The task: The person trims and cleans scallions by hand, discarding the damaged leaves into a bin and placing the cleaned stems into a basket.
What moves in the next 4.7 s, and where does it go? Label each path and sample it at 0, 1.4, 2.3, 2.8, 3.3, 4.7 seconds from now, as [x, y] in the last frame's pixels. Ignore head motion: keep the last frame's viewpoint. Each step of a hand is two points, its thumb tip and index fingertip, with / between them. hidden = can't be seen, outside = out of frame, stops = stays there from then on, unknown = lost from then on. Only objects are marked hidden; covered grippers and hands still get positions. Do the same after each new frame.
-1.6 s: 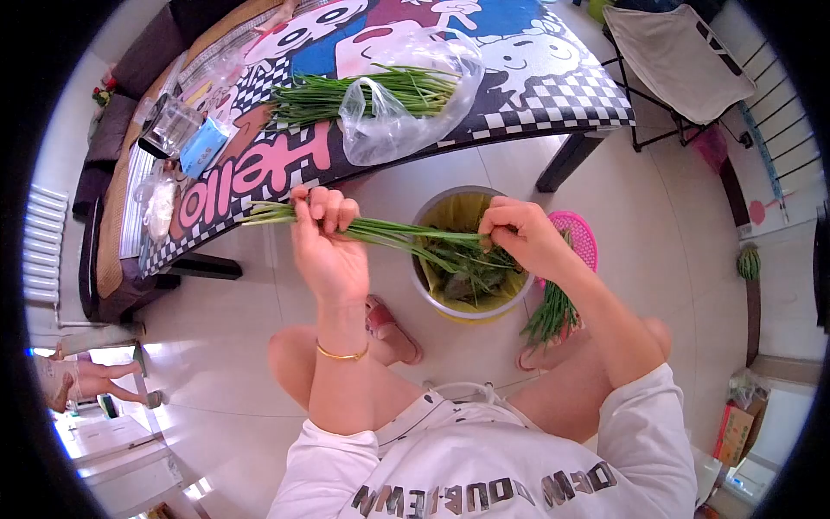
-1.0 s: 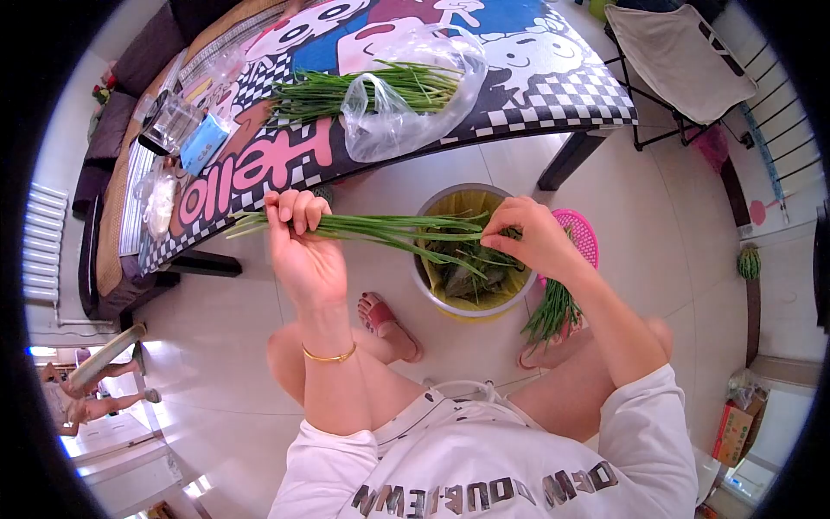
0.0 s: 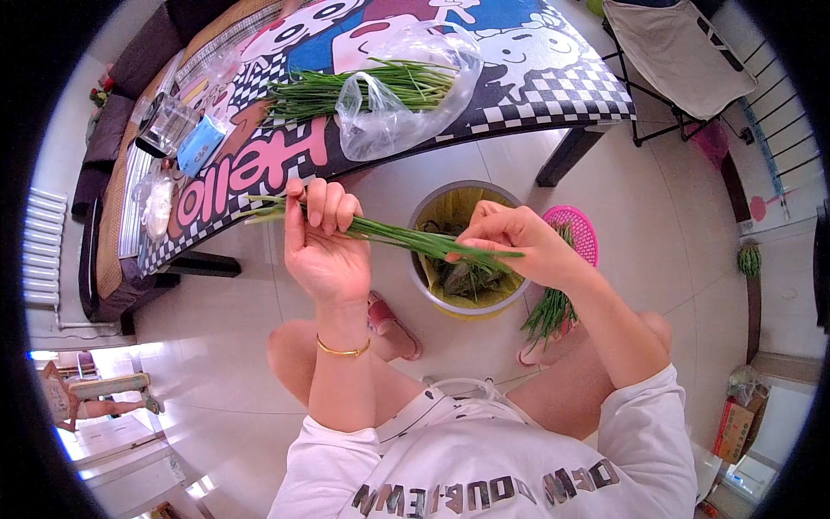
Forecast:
bunch of green scallions: [379, 231] [390, 248] [407, 247] [378, 235] [376, 224] [393, 224]
left hand: [290, 196]/[296, 198] [323, 194]/[327, 197] [364, 212]/[376, 223] [302, 196]/[309, 199] [303, 203]/[307, 206] [318, 194]/[323, 200]
right hand: [467, 256]/[457, 248] [475, 259]/[466, 264] [462, 254]/[466, 256] [482, 223]/[481, 221] [490, 206]/[470, 215] [465, 249]/[454, 257]

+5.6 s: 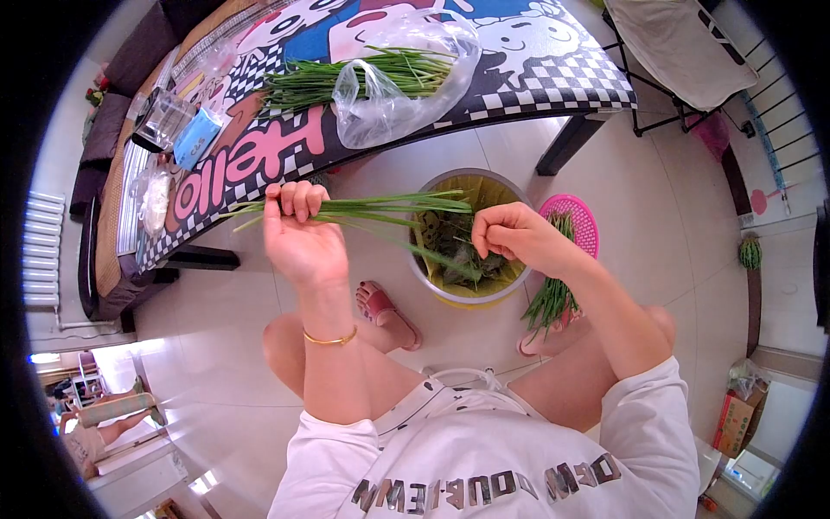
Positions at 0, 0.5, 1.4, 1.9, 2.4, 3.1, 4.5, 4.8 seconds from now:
bunch of green scallions: [357, 209] [358, 221] [362, 216] [400, 221] [402, 223] [430, 218] [557, 266] [555, 268]
left hand: [272, 192]/[277, 198] [258, 204]/[262, 216] [277, 208]/[285, 216] [329, 200]/[337, 211] [335, 199]/[338, 212] [403, 172]/[417, 166] [478, 206]/[478, 175] [468, 205]/[469, 176]
right hand: [485, 239]/[474, 247] [484, 231]/[474, 228] [472, 248]/[475, 238] [453, 248]/[456, 240] [478, 224]/[471, 228] [472, 224]/[466, 194] [558, 241]/[563, 248] [552, 243]/[565, 244]

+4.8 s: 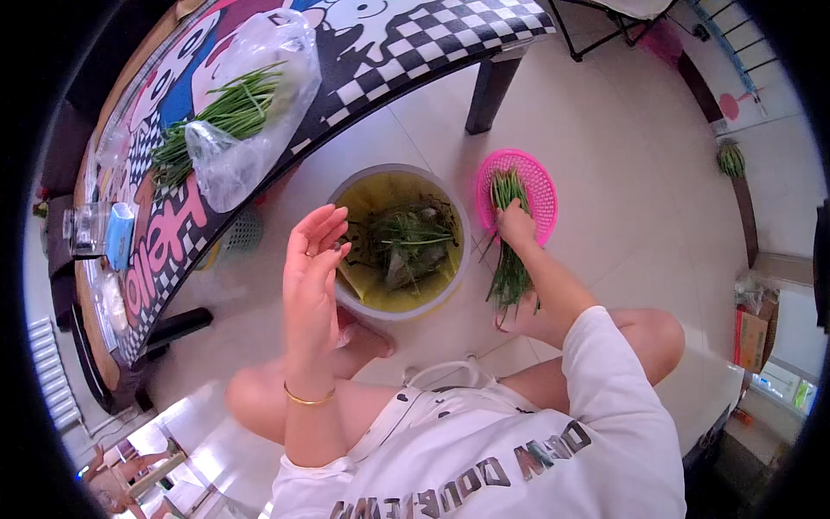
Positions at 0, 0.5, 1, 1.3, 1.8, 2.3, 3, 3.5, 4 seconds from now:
left hand: [333, 249]/[331, 208] [288, 275]/[279, 229] [263, 308]/[252, 266] [265, 305]/[253, 265] [264, 310]/[254, 270] [266, 312]/[256, 270] [273, 307]/[260, 267] [287, 301]/[277, 264] [278, 275]/[272, 242]
right hand: [500, 210]/[516, 206] [448, 180]/[447, 162] [331, 188]/[322, 172] [237, 93]/[247, 79] [228, 96]/[232, 88] [231, 97]/[233, 93] [182, 126]/[193, 122] [218, 247]/[217, 240] [355, 215]/[348, 207]

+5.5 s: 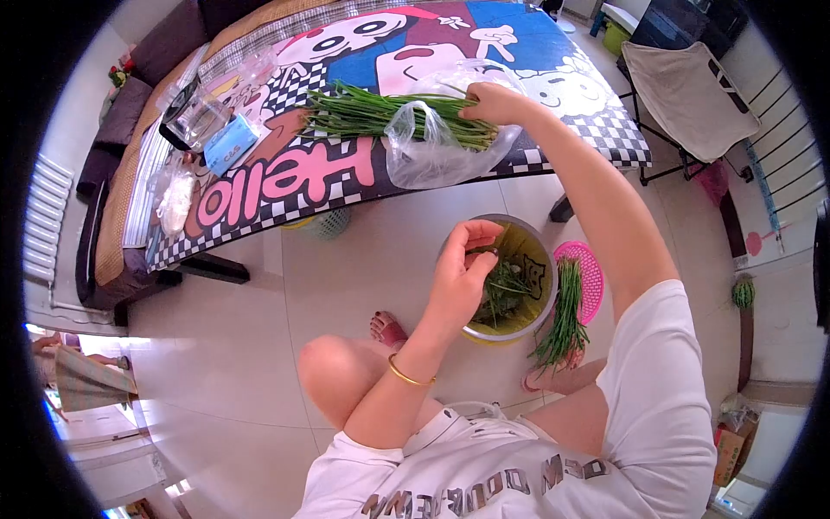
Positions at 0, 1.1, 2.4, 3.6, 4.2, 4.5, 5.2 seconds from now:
bunch of green scallions: [409, 104] [440, 16] [449, 244] [446, 250] [425, 243] [440, 247] [460, 239]
left hand: [491, 257]/[496, 232] [491, 260]/[496, 233] [482, 239]/[492, 234] [477, 243]/[480, 234] [445, 230]/[447, 226] [463, 236]/[465, 231] [510, 261]/[494, 214]
right hand: [459, 117]/[471, 100] [480, 35]/[487, 43] [531, 276]/[522, 265] [521, 282]/[525, 273] [532, 268]/[528, 264] [543, 253]/[532, 247] [518, 284]/[514, 295]

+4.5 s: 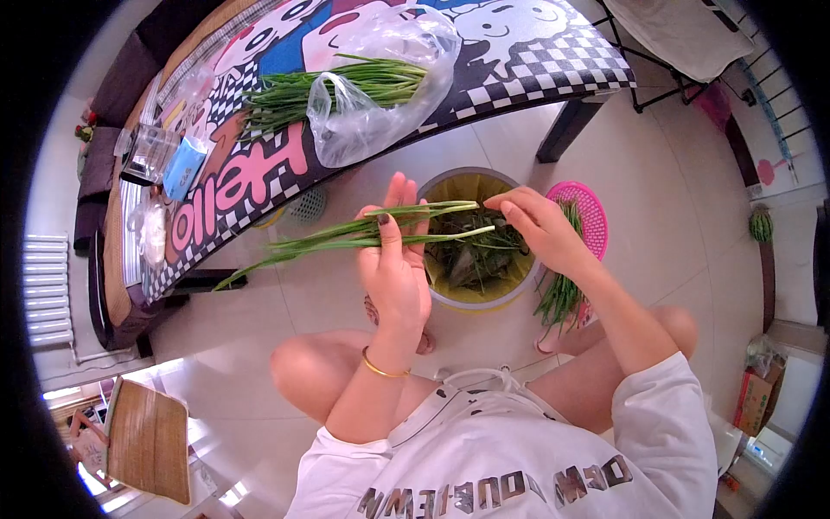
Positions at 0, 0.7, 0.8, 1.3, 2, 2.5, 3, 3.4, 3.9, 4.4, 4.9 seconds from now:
bunch of green scallions: [359, 231] [385, 216] [379, 214] [396, 224] [489, 248] [476, 245] [480, 256] [457, 257] [384, 231] [378, 234] [361, 236]
left hand: [384, 213]/[387, 206] [440, 233]/[416, 178] [446, 241]/[418, 176] [420, 215]/[423, 190] [496, 256]/[492, 215] [490, 247]/[494, 249] [501, 247]/[508, 243] [449, 215]/[471, 216] [335, 204]/[336, 187] [324, 209]/[326, 194] [300, 214]/[303, 200]
right hand: [504, 209]/[492, 203] [472, 253]/[473, 266] [475, 255]/[471, 271] [506, 229]/[491, 207] [548, 226]/[532, 220] [529, 201]/[521, 155] [497, 204]/[492, 201] [504, 184]/[478, 188] [483, 227]/[460, 240] [481, 238]/[464, 237] [472, 245]/[462, 232]

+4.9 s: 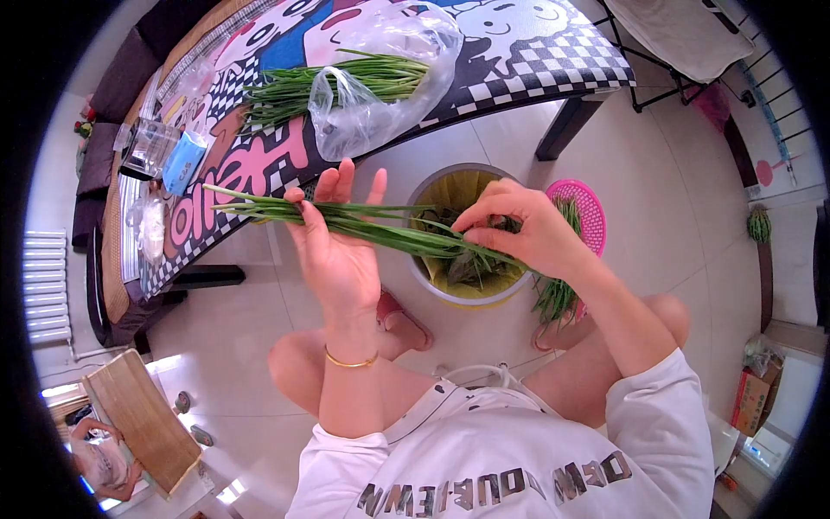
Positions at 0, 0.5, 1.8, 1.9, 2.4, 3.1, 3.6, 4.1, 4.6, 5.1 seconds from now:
left hand: [302, 205]/[305, 191] [338, 203]/[339, 189] [269, 222]/[267, 208] [260, 223]/[258, 211] [268, 217]/[267, 210] [289, 214]/[289, 203] [254, 221]/[256, 222] [256, 221]/[256, 219] [267, 216]/[268, 212] [266, 219]/[265, 212]
right hand: [474, 238]/[463, 225] [458, 251]/[452, 236] [488, 206]/[490, 207] [490, 211]/[491, 208] [460, 243]/[444, 232] [456, 241]/[451, 244] [477, 221]/[479, 221] [466, 248]/[460, 229] [458, 248]/[451, 238] [468, 221]/[473, 215]

